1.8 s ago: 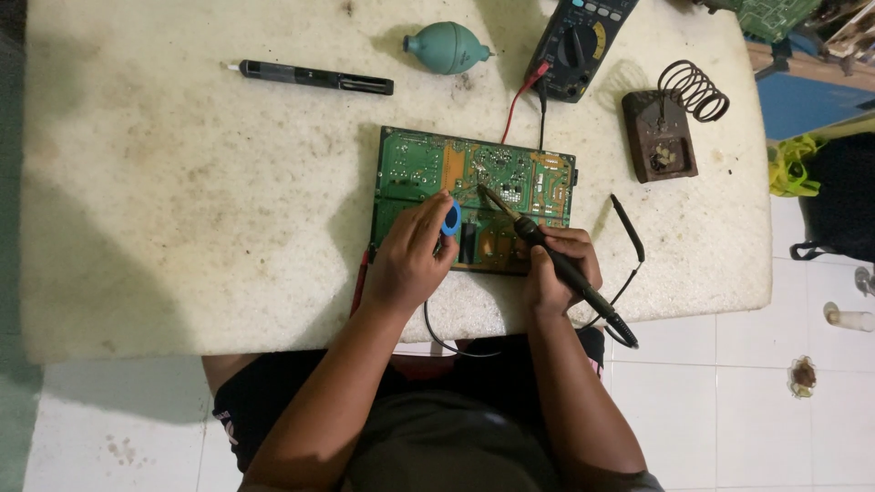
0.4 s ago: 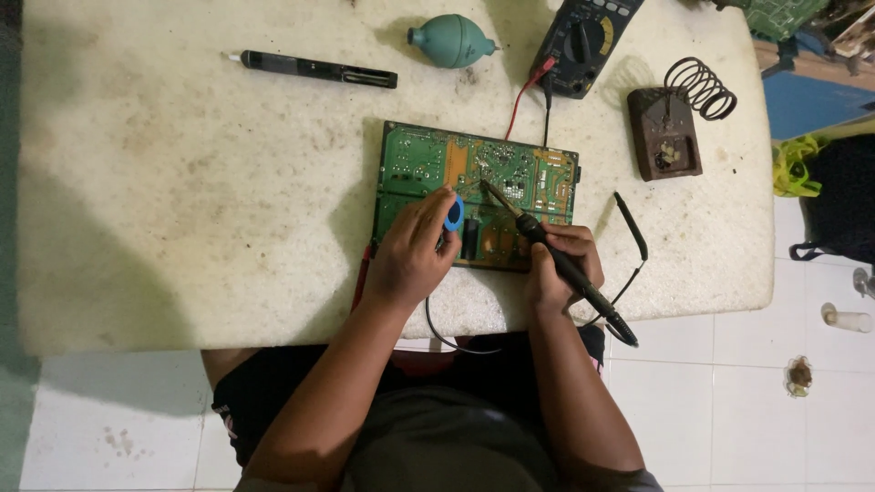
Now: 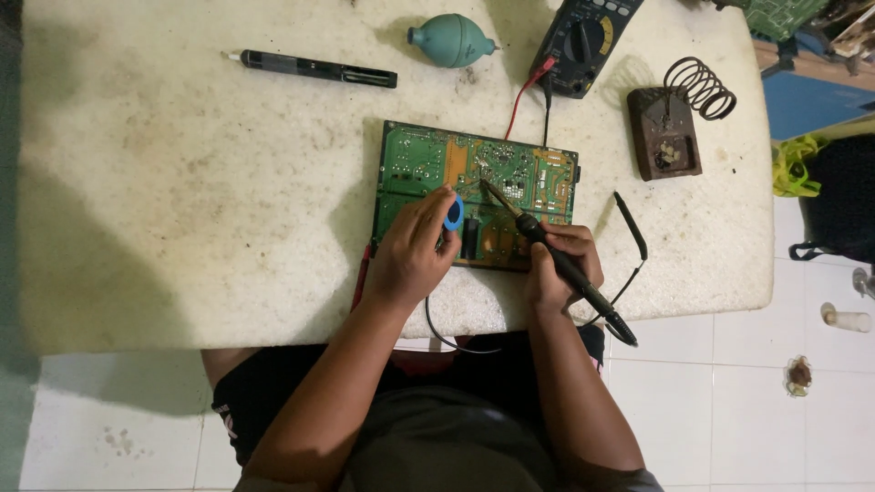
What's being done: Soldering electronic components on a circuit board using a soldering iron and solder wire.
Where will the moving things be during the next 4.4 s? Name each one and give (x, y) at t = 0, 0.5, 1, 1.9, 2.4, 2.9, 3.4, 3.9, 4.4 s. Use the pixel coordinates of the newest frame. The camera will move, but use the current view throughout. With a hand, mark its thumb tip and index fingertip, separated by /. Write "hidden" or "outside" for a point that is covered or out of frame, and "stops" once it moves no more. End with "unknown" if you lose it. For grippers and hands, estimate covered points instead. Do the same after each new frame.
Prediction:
black soldering iron: (554, 251) (556, 252) (549, 252) (542, 252) (541, 252) (541, 252) (545, 254) (545, 259) (537, 263)
blue solder wire spool: (453, 213) (444, 207) (447, 208) (446, 209) (445, 209) (446, 208) (437, 211) stops
left hand: (447, 223)/(456, 193) (441, 219)/(442, 189) (444, 220)/(444, 190) (444, 222)/(444, 190) (444, 221)/(444, 190) (443, 221)/(443, 190) (436, 222)/(433, 193) stops
right hand: (538, 241)/(547, 245) (542, 241)/(552, 248) (530, 241)/(541, 243) (523, 238)/(535, 239) (524, 238)/(534, 239) (523, 237)/(534, 239) (529, 241)/(541, 243) (526, 244)/(538, 249) (517, 245)/(528, 250)

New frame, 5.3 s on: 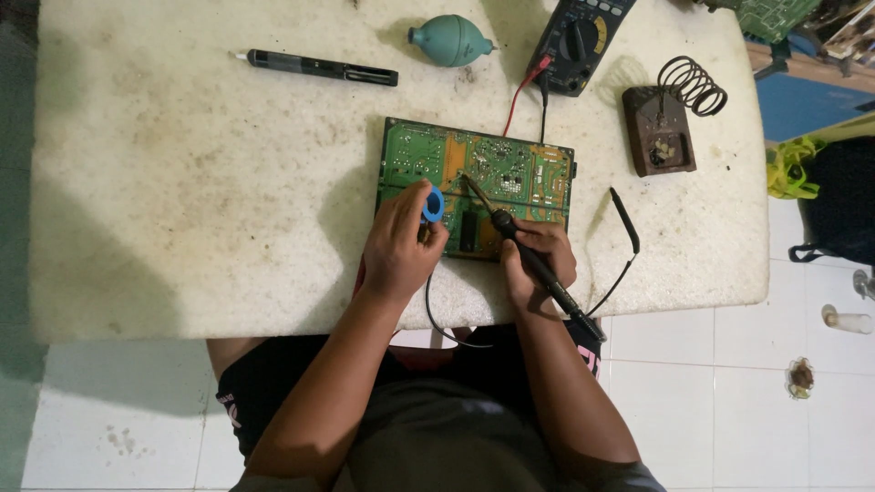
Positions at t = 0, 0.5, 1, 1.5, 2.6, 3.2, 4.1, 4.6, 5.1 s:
black soldering iron: (529, 253) (528, 253) (527, 253) (527, 253) (539, 253) (550, 282) (540, 282) stops
left hand: (431, 212)/(428, 183) (432, 213)/(428, 182) (432, 213)/(428, 182) (432, 212)/(428, 183) (427, 213)/(419, 184) (442, 229)/(441, 196) stops
right hand: (510, 235)/(519, 240) (510, 235)/(518, 238) (510, 235)/(518, 239) (509, 235)/(518, 241) (522, 239)/(533, 242) (532, 270)/(543, 273) (516, 268)/(524, 269) stops

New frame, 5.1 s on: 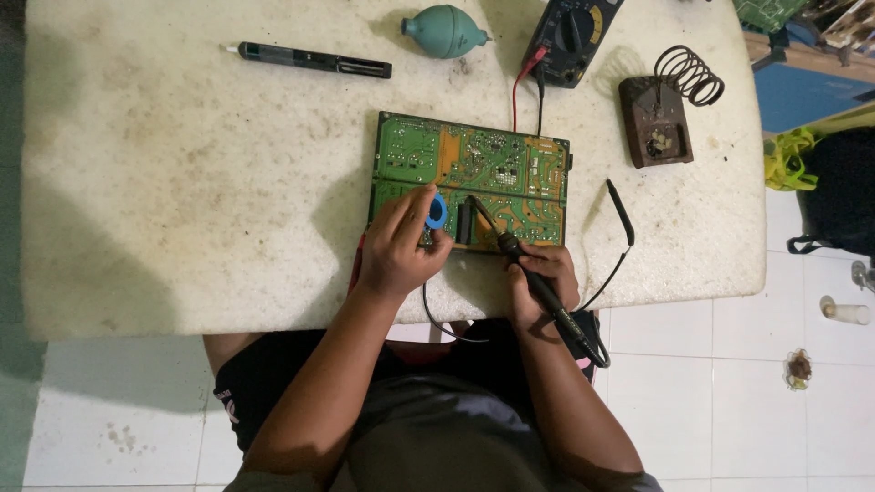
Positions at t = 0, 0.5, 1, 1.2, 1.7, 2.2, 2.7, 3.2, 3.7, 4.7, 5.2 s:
black soldering iron: (535, 275) (534, 276) (534, 275) (535, 275) (533, 274) (540, 278) (536, 281) (536, 280) (536, 280) (544, 281) (759, 211)
left hand: (432, 222)/(435, 186) (434, 223)/(437, 187) (434, 223)/(436, 186) (433, 222)/(435, 187) (434, 222)/(435, 187) (433, 226)/(435, 190) (432, 227)/(436, 190) (432, 225)/(434, 188) (431, 224)/(433, 189) (429, 223)/(429, 186) (433, 224)/(421, 201)
right hand: (513, 261)/(522, 262) (514, 259)/(521, 262) (513, 260)/(519, 263) (514, 259)/(521, 262) (515, 258)/(521, 261) (513, 264)/(521, 268) (516, 264)/(523, 267) (510, 264)/(518, 267) (512, 264)/(520, 267) (517, 266)/(526, 269) (751, 215)/(759, 203)

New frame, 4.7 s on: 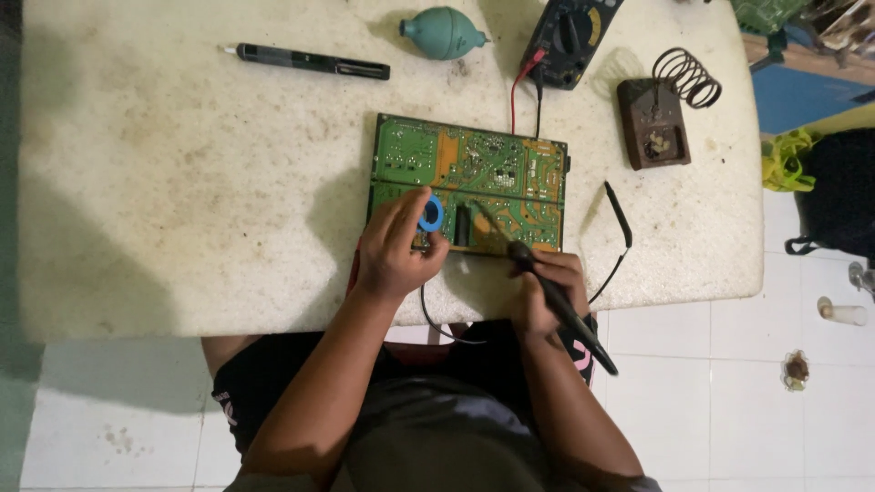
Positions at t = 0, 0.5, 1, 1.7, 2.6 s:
black soldering iron: (544, 284) (758, 217) (735, 128) (709, 118) (709, 118)
left hand: (429, 225)/(430, 189) (434, 226)/(422, 204) (434, 225)/(423, 202) (435, 224)/(430, 201) (424, 214)/(411, 189)
right hand: (517, 269)/(526, 272) (751, 220)/(759, 208) (725, 128)/(737, 120) (685, 109)/(690, 123) (654, 187)/(656, 189)

